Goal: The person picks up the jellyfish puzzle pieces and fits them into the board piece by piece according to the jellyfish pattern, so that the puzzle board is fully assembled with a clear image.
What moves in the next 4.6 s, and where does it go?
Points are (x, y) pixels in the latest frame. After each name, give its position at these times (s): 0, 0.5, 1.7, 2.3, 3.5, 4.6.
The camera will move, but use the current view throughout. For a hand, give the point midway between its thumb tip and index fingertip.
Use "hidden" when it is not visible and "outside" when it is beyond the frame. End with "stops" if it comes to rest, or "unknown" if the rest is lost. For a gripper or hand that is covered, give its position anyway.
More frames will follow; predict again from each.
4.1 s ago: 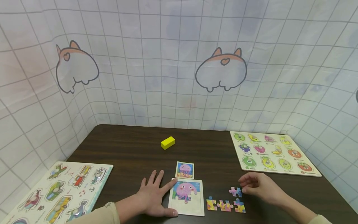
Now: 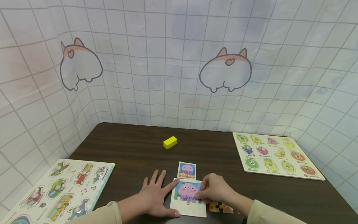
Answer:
yellow and orange corner puzzle piece: (214, 207) (214, 207) (214, 207) (214, 207) (213, 205) (201, 201)
right hand: (197, 192) (198, 193) (196, 192) (204, 187) (210, 202) (201, 191)

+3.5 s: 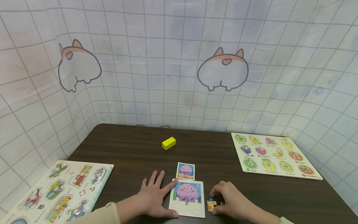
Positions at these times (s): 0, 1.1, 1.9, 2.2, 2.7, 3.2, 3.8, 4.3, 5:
yellow and orange corner puzzle piece: (211, 205) (200, 201) (177, 205) stops
right hand: (209, 202) (199, 192) (178, 195) (177, 196) (180, 196) (181, 205) (180, 208) (190, 197) (223, 194)

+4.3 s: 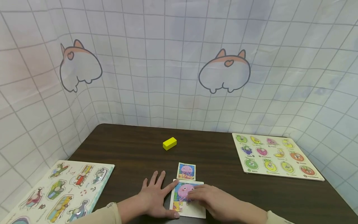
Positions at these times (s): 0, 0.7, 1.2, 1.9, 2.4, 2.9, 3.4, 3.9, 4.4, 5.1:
pink and yellow edge puzzle piece: hidden (226, 209) (226, 208) (223, 211) (197, 207) (188, 207) stops
right hand: (191, 198) (224, 195) (224, 205) (223, 205) (199, 199) (189, 199) (188, 200) (188, 201) (188, 201) (188, 211)

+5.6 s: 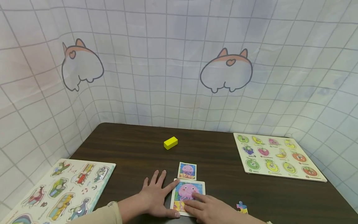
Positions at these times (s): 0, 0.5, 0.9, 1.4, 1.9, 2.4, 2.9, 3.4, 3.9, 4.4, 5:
blue, pink and yellow corner puzzle piece: (242, 208) (242, 208) (242, 208) (242, 208) (242, 208) (242, 208) (243, 210) (241, 209) (226, 204) (201, 207) (198, 208)
right hand: (187, 212) (190, 213) (193, 210) (220, 192) (240, 194) (241, 201) (239, 204) (237, 204) (223, 196) (200, 198) (197, 199)

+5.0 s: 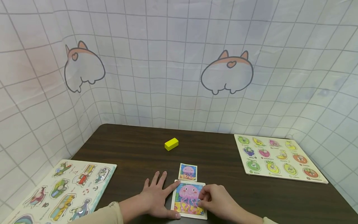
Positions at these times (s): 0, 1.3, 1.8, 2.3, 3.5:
right hand: (198, 200) (201, 207) (199, 214) (187, 206) (189, 205)

